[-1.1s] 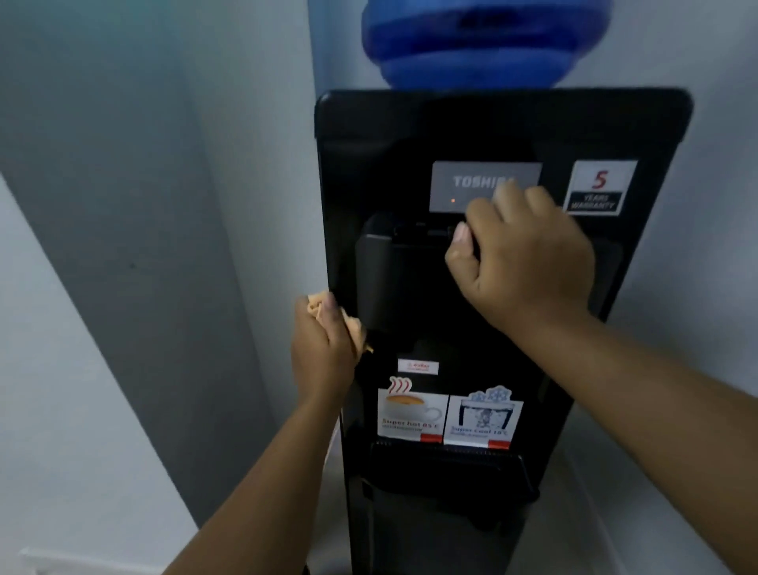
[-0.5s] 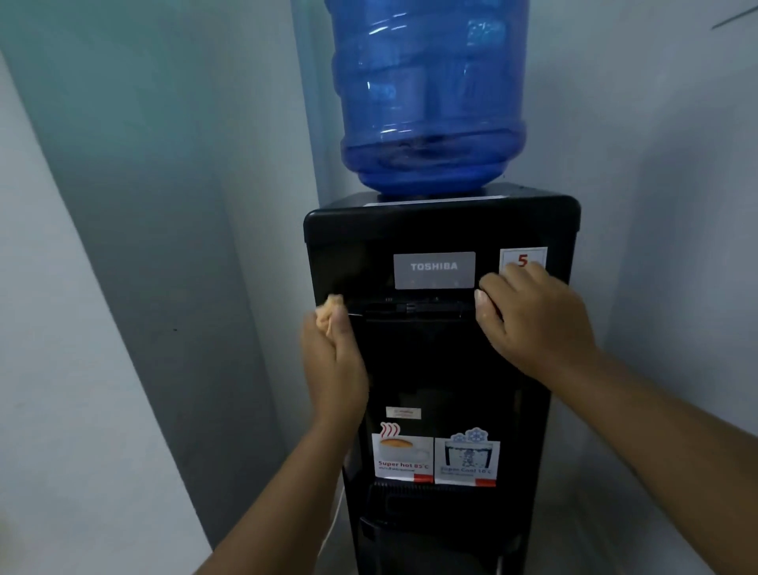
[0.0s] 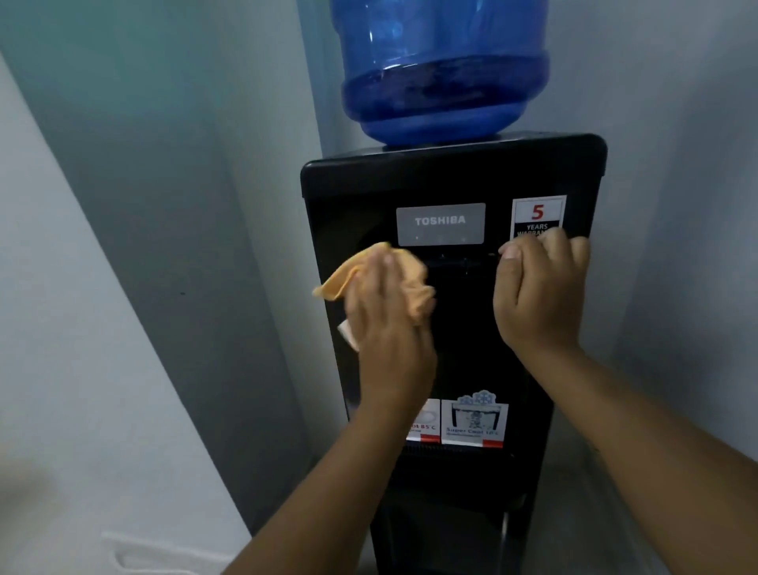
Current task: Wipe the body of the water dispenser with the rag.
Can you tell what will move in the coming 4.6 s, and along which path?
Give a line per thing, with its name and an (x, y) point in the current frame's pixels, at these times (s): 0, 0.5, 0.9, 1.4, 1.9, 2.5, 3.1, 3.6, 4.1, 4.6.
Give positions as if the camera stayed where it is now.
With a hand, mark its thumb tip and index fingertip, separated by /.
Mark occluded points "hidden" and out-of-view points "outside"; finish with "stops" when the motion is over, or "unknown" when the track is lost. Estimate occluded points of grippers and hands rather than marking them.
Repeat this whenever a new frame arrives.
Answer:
orange rag: (379, 282) (458, 321) (397, 340) (436, 565) (446, 320) (470, 367) (473, 560) outside outside (425, 431)
left hand: (417, 296)/(385, 257) (463, 349)/(496, 316) (427, 370)/(412, 357) (409, 483)/(416, 514) (316, 190)/(301, 178) (320, 141)/(338, 152) (440, 500)/(426, 450) (379, 532)/(377, 499) (416, 537)/(422, 554) (363, 373)/(352, 379)
right hand: (520, 245)/(511, 257) (533, 252)/(507, 252) (516, 286)/(515, 251) (412, 536)/(408, 508) (461, 316)/(432, 293) (482, 355)/(447, 342) (466, 459)/(455, 461) outside (554, 536)/(553, 532) (529, 391)/(527, 404)

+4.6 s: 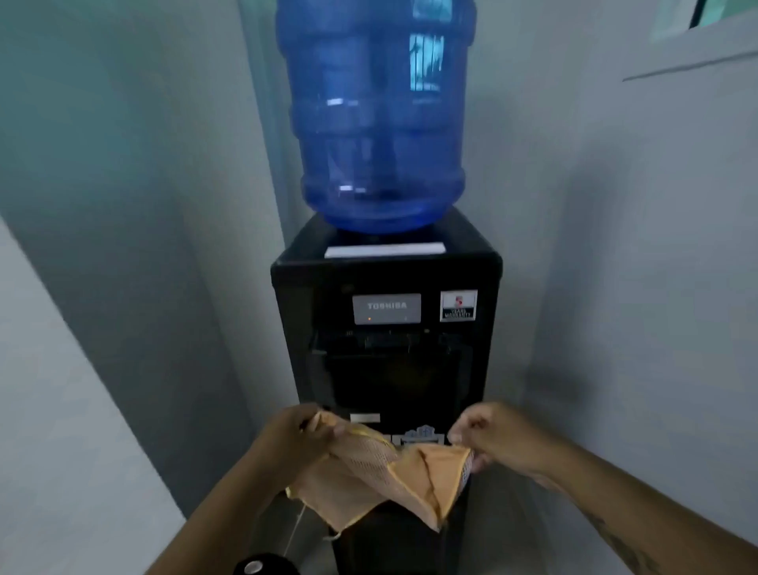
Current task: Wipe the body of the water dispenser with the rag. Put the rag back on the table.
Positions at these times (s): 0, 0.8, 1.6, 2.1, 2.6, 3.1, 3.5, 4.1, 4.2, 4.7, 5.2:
orange rag: (379, 473) (283, 331) (12, 387) outside hidden hidden hidden hidden outside outside outside
left hand: (328, 428)/(321, 437) (294, 241)/(293, 249) outside unknown
right hand: (453, 433)/(452, 443) (339, 286)/(351, 292) (180, 342)/(208, 334) outside outside outside outside outside outside outside outside

